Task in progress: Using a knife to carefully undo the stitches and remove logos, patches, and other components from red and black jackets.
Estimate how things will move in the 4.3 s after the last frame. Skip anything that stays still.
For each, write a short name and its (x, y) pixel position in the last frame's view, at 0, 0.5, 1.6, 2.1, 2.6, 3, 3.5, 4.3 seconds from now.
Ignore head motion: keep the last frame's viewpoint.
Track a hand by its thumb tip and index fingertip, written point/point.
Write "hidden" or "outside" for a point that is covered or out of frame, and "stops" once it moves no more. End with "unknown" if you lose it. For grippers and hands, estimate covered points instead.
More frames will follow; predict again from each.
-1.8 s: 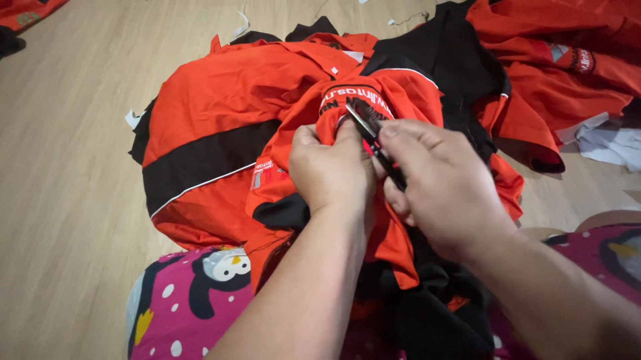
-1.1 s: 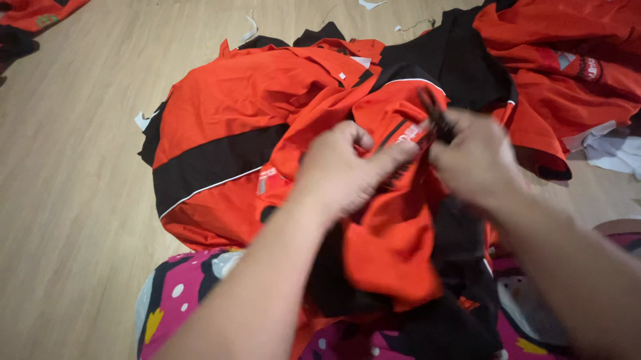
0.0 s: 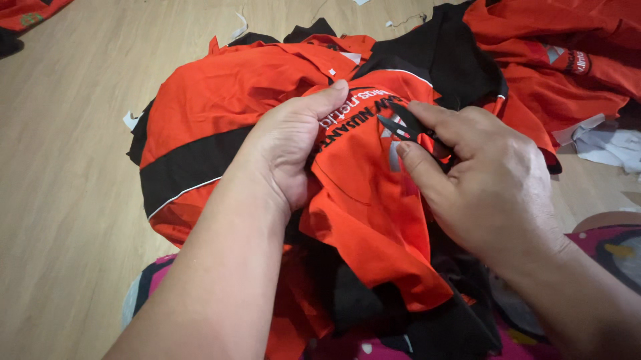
red and black jacket: (376, 200) (373, 197) (373, 203) (374, 200) (374, 199) (374, 201) (378, 203) (395, 205)
black thread snips: (416, 130) (409, 124) (422, 123) (417, 127) (416, 129) (413, 126) (423, 124) (438, 108)
left hand: (349, 84)/(367, 105) (333, 97)/(359, 114) (340, 90)/(359, 106) (341, 90)/(354, 102) (340, 83)/(359, 100) (350, 94)/(352, 98) (352, 97)/(343, 102) (379, 120)/(398, 134)
right hand: (411, 147)/(411, 105) (403, 141)/(413, 112) (416, 137)/(418, 112) (412, 141)/(406, 117) (414, 140)/(406, 120) (413, 143)/(410, 126) (417, 136)/(418, 129) (440, 122)/(441, 115)

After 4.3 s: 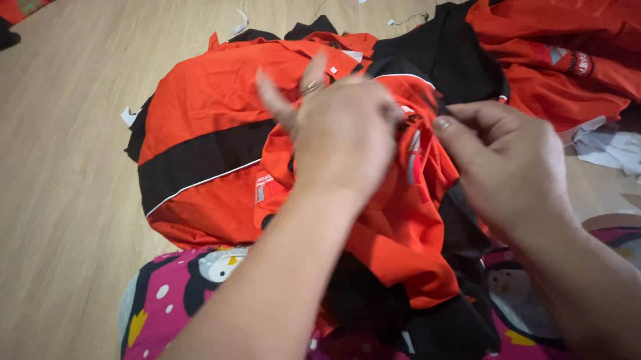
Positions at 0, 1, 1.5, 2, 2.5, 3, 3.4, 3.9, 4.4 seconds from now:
red and black jacket: (396, 205) (377, 205) (373, 204) (372, 203) (371, 205) (366, 206) (359, 204) (373, 156) (372, 188)
black thread snips: (441, 108) (452, 117) (408, 134) (401, 131) (402, 129) (426, 115) (436, 113) (425, 138) (454, 69)
left hand: (381, 119)/(400, 133) (361, 87)/(366, 105) (348, 94)/(360, 105) (344, 96)/(352, 111) (347, 99)/(351, 107) (324, 106)/(324, 107) (276, 99)/(278, 109) (391, 178)/(369, 189) (359, 118)/(333, 142)
right hand: (442, 122)/(444, 115) (426, 122)/(431, 124) (409, 148)/(412, 139) (410, 145)/(407, 146) (410, 142)/(409, 134) (403, 126)/(399, 130) (413, 125)/(412, 120) (406, 146)/(407, 133) (431, 84)/(450, 106)

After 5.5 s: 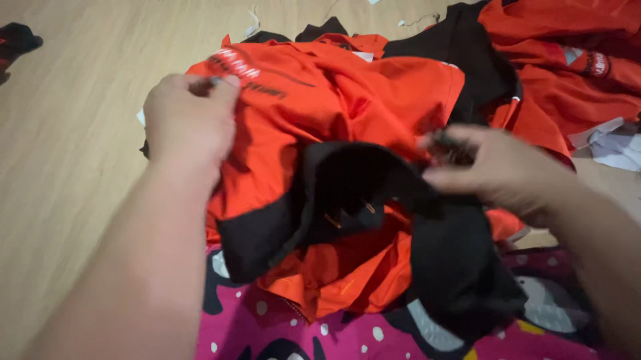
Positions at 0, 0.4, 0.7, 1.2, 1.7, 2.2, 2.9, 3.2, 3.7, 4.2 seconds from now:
red and black jacket: (340, 170) (334, 124) (348, 149) (336, 169) (322, 174) (331, 150) (340, 149) (353, 149) (355, 156) (342, 159)
black thread snips: (451, 148) (505, 38) (582, 33) (498, 71) (377, 183) (523, 64) (559, 46) (552, 38) (518, 90) (553, 94)
left hand: (231, 75)/(224, 91) (443, 205)/(395, 111) (279, 126)/(263, 137) (167, 48)/(175, 96) (131, 79)/(163, 107) (93, 81)/(112, 105) (120, 87)/(133, 114) (198, 65)/(219, 68) (344, 142)/(328, 100) (314, 171)/(295, 95)
right hand: (427, 183)/(415, 150) (478, 49)/(466, 70) (540, 35)/(552, 44) (468, 103)/(462, 92) (343, 212)/(351, 175) (486, 77)/(494, 72) (508, 62)/(515, 62) (505, 64)/(506, 60) (485, 100)/(487, 95) (517, 116)/(525, 105)

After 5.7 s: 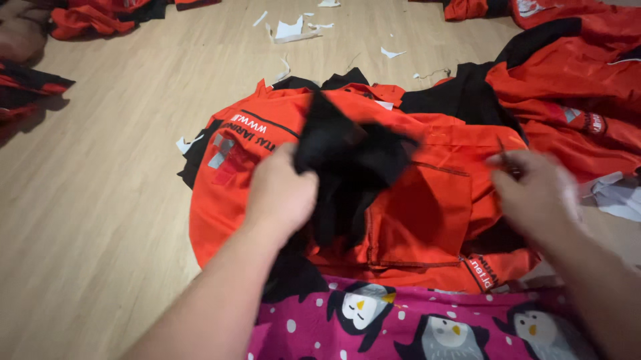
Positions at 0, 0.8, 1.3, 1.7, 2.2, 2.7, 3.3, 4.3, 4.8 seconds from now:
red and black jacket: (361, 185) (367, 178) (374, 176) (389, 170) (396, 143) (391, 190) (358, 196) (343, 202) (347, 193)
black thread snips: (506, 162) (454, 168) (537, 106) (465, 76) (570, 88) (622, 113) hidden (412, 206) (435, 121)
left hand: (304, 176)/(312, 157) (342, 196)/(348, 174) (274, 162)/(273, 150) (432, 81)/(425, 21) (288, 131)/(296, 133) (277, 134)/(272, 151) (249, 133)/(257, 149) (251, 156)/(255, 156) (336, 205)/(308, 158)
right hand: (495, 172)/(489, 163) (447, 153)/(424, 161) (475, 124)/(480, 115) (416, 119)/(423, 88) (510, 98)/(501, 88) (556, 126)/(554, 130) (427, 195)/(437, 136) (393, 211)/(397, 205) (422, 132)/(412, 131)

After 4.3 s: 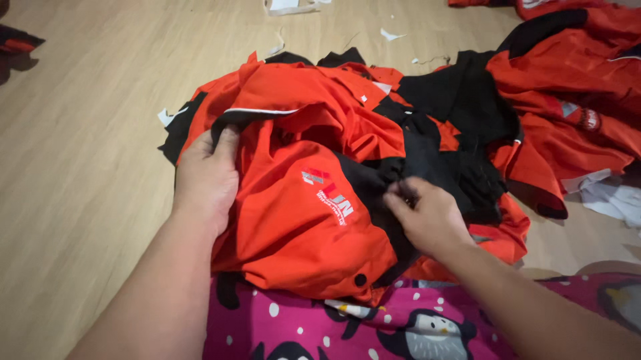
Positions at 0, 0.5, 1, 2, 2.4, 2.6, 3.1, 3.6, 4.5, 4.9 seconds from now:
red and black jacket: (335, 185) (340, 175) (352, 169) (365, 169) (377, 169) (401, 175) (390, 173) stops
black thread snips: (406, 193) (438, 103) (488, 97) (488, 122) (515, 140) (515, 138) (517, 150) (509, 138) (525, 176) (524, 158)
left hand: (238, 130)/(243, 130) (329, 186)/(301, 134) (278, 131)/(284, 139) (254, 94)/(272, 122) (264, 118)/(255, 114) (366, 106)/(380, 113) (387, 86)/(385, 87) (361, 57)/(366, 73) (253, 113)/(275, 145) (383, 140)/(348, 149)
right hand: (386, 197)/(390, 191) (423, 115)/(412, 113) (442, 87)/(474, 98) (434, 125)/(465, 132) (483, 145)/(495, 150) (480, 151)/(497, 156) (470, 163)/(505, 173) (456, 128)/(439, 126) (505, 137)/(494, 128) (412, 172)/(411, 159)

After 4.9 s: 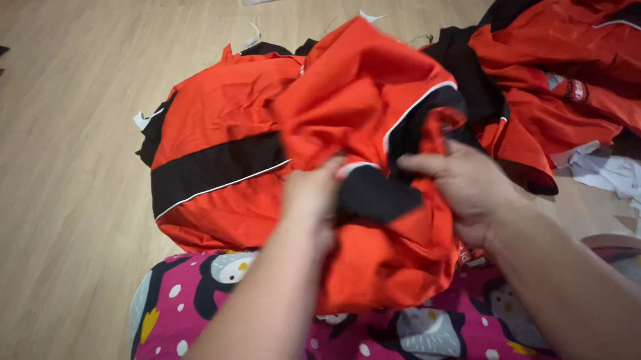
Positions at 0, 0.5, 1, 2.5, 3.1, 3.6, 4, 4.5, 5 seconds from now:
red and black jacket: (371, 165) (324, 169) (323, 174) (382, 166) (358, 182) (356, 156) (297, 170) (285, 168) (288, 168)
black thread snips: (508, 141) (505, 117) hidden (479, 111) (449, 97) (399, 143) (421, 169) (430, 168) (428, 167)
left hand: (358, 133)/(327, 144) (173, 116)/(196, 121) (142, 159)/(133, 163) (264, 134)/(228, 94) (164, 127)/(148, 110) (360, 165)/(348, 145) (181, 147)/(170, 157) (338, 206)/(342, 127) (386, 236)/(380, 153)
right hand: (393, 163)/(393, 149) (455, 118)/(476, 123) (381, 199)/(380, 145) (479, 114)/(459, 98) (413, 94)/(414, 111) (351, 171)/(377, 185) (377, 191)/(403, 154) (394, 188)/(410, 172) (393, 188)/(402, 177)

